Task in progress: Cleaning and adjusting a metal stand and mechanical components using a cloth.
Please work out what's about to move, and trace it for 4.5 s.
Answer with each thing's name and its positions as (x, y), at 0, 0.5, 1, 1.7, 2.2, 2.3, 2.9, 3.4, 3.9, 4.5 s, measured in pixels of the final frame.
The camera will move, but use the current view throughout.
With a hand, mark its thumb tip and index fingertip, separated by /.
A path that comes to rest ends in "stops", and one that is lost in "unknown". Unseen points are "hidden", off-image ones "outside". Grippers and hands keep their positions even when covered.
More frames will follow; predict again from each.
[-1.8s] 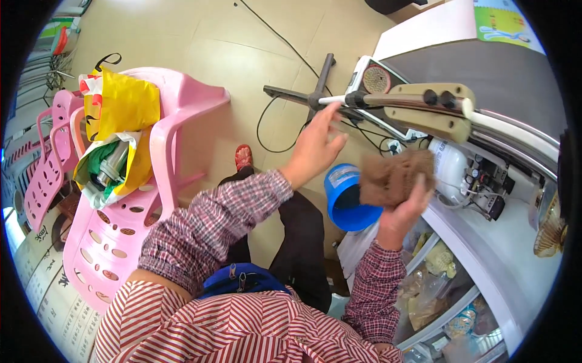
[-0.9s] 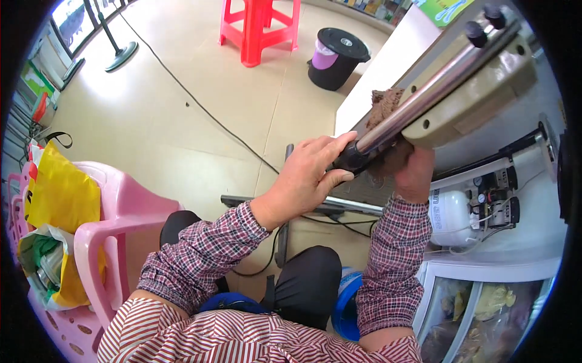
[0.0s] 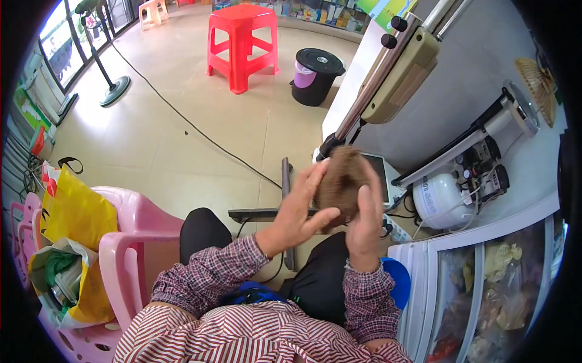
brown cleaning cloth: (342, 184) (344, 104) (300, 179) (285, 201) (333, 218) (358, 191) (343, 178) (329, 181) (304, 203) (309, 201)
metal lamp stand with wheeled cross base: (331, 145) (362, 113) (328, 149) (328, 149) (328, 149) (328, 149) (329, 148) (326, 146) (332, 147) (333, 148)
left hand: (328, 197)/(318, 158) (336, 119)/(336, 94) (297, 183)/(302, 171) (288, 204)/(288, 193) (298, 209)/(301, 183) (295, 171)/(297, 147) (320, 153)/(324, 135) (318, 153)/(322, 134) (324, 151)/(328, 133) (324, 155)/(329, 136)
right hand: (365, 184)/(361, 158) (414, 86)/(423, 66) (376, 73)/(397, 56) (373, 77)/(402, 62) (340, 209)/(342, 198) (360, 183)/(368, 173) (340, 177)/(345, 158) (328, 182)/(334, 165) (315, 184)/(312, 177) (323, 169)/(308, 170)

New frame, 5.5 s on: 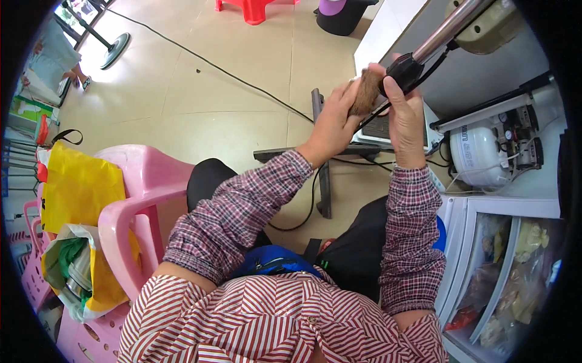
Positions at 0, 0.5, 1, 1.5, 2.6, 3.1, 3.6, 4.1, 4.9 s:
brown cleaning cloth: (366, 93) (340, 127) (320, 145) (332, 144) (327, 147) (329, 152) (330, 144) (318, 151) (340, 177)
metal lamp stand with wheeled cross base: (403, 73) (406, 78) (403, 78) (405, 77) (393, 81) (386, 74) (406, 85) (403, 74) (403, 74)
left hand: (361, 114)/(361, 79) (336, 142)/(338, 117) (317, 153)/(319, 134) (336, 154)/(325, 134) (333, 140)/(326, 134) (336, 140)/(329, 129) (334, 143)/(329, 133) (325, 138)/(322, 133) (314, 162)/(326, 155)
right hand: (390, 79)/(394, 60) (394, 80)/(386, 69) (394, 75)/(383, 65) (395, 77)/(385, 67) (363, 89)/(366, 87) (355, 80)/(359, 82) (376, 87)/(372, 83) (406, 118)/(405, 107) (371, 187)/(366, 182)

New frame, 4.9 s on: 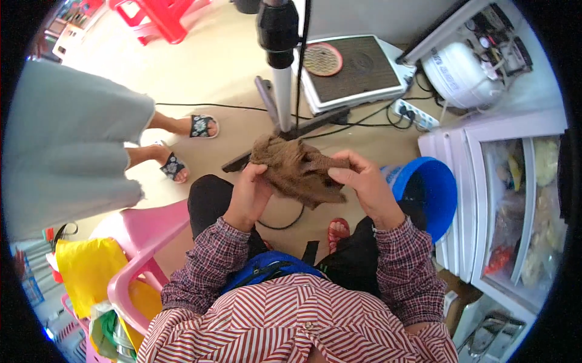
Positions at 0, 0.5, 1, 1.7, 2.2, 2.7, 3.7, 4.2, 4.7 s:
brown cleaning cloth: (296, 170) (320, 202) (336, 218) (455, 138) (438, 93) (416, 97) (305, 101) (285, 119) (274, 124)
metal lamp stand with wheeled cross base: (278, 32) (278, 32) (278, 32) (257, 42) (247, 46) (238, 50) (266, 29) (272, 28) (280, 33)
left hand: (264, 165)/(278, 150) (295, 204)/(309, 169) (308, 211)/(328, 178) (283, 99)/(276, 77) (277, 97)/(273, 78) (266, 98)/(259, 81) (318, 101)/(270, 47) (300, 125)/(284, 63) (254, 94)/(231, 61)
right hand: (332, 170)/(327, 164) (357, 190)/(330, 182) (370, 207)/(346, 183) (482, 157)/(467, 127) (467, 108)/(450, 85) (433, 103)/(416, 88) (296, 118)/(284, 105) (265, 126)/(273, 112) (274, 129)/(283, 119)

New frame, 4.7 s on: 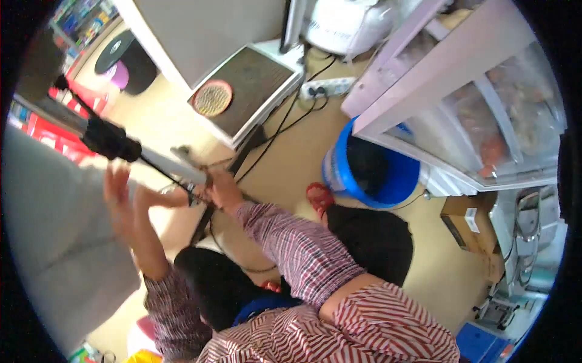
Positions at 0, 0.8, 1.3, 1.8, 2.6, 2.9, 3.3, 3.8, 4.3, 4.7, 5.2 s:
brown cleaning cloth: (206, 181) (211, 175) (213, 170) (210, 181) (216, 183) (229, 171) (211, 159) (246, 182) (233, 170) (237, 180) (249, 155)
metal lamp stand with wheeled cross base: (111, 141) (111, 141) (111, 141) (111, 141) (111, 141) (111, 141) (111, 141) (111, 141) (135, 155) (110, 150) (97, 165)
left hand: (148, 187)/(121, 168) (230, 233)/(222, 217) (237, 213)/(231, 191) (297, 215)/(298, 183) (228, 218)/(224, 209) (211, 215)/(211, 207) (203, 201)/(201, 195) (211, 197)/(202, 189) (224, 182)/(215, 174) (221, 184)/(214, 178) (220, 189)/(212, 182)
right hand: (208, 186)/(210, 172) (217, 177)/(213, 164) (224, 174)/(218, 162) (219, 180)/(214, 166) (223, 173)/(217, 164) (236, 163)/(226, 157) (215, 148)/(211, 146) (245, 171)/(240, 165) (231, 167)/(233, 161) (228, 173)/(231, 170) (250, 140)/(255, 136)

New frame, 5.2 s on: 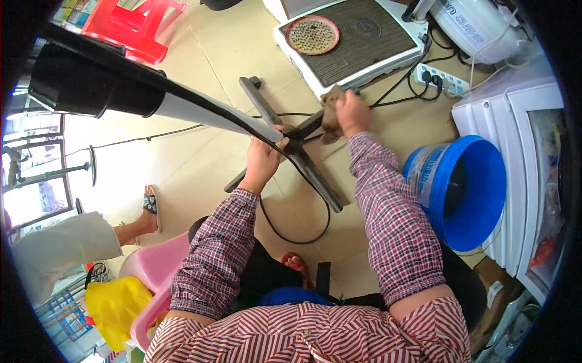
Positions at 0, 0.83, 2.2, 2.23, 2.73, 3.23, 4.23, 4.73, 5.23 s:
brown cleaning cloth: (332, 113) (338, 114) (342, 125) (340, 126) (334, 150) (298, 212) (266, 129) (244, 100) (255, 118)
metal lamp stand with wheeled cross base: (98, 82) (90, 96) (132, 110) (133, 109) (154, 80) (343, 6) outside hidden (542, 88)
left hand: (286, 141)/(280, 130) (286, 142)/(277, 131) (289, 154)/(282, 143) (288, 154)/(281, 143) (287, 155)/(281, 143) (287, 189)/(292, 181) (281, 100)/(279, 101) (268, 85)/(265, 87) (294, 134)/(290, 131)
right hand: (340, 98)/(347, 95) (351, 98)/(357, 97) (347, 104)/(351, 96) (346, 106)/(350, 95) (347, 133)/(346, 126) (296, 188)/(290, 190) (245, 83)/(235, 140) (252, 89)/(235, 147) (277, 113)/(248, 169)

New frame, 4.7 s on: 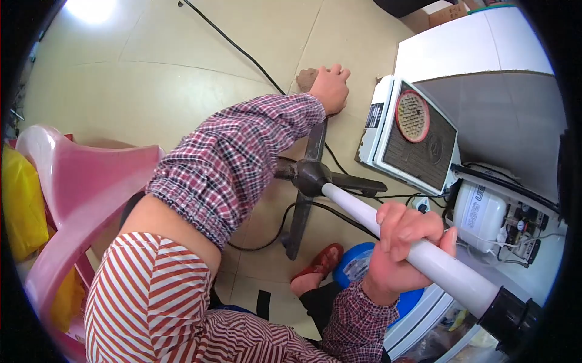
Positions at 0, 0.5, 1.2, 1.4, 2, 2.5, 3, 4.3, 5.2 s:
brown cleaning cloth: (307, 80) (305, 110) (278, 181) (307, 108) (299, 159) (320, 152) (293, 163) (270, 183) (266, 167)
metal lamp stand with wheeled cross base: (511, 319) (494, 332) (503, 317) (511, 310) (520, 291) (520, 291) (519, 292) (514, 296) (519, 279)
left hand: (342, 97)/(336, 93) (322, 161)/(319, 152) (294, 144)/(287, 145) (314, 72)/(307, 71) (315, 149)/(304, 146) (343, 133)/(331, 139) (313, 158)/(305, 155) (272, 186)/(276, 175) (266, 173)/(273, 156)
right hand: (458, 225)/(409, 244) (447, 256)/(394, 266) (448, 246)/(402, 257) (450, 239)/(409, 249) (459, 234)/(417, 230) (461, 234)/(418, 233) (459, 237)/(417, 230) (457, 243)/(415, 240) (460, 232)/(420, 220)

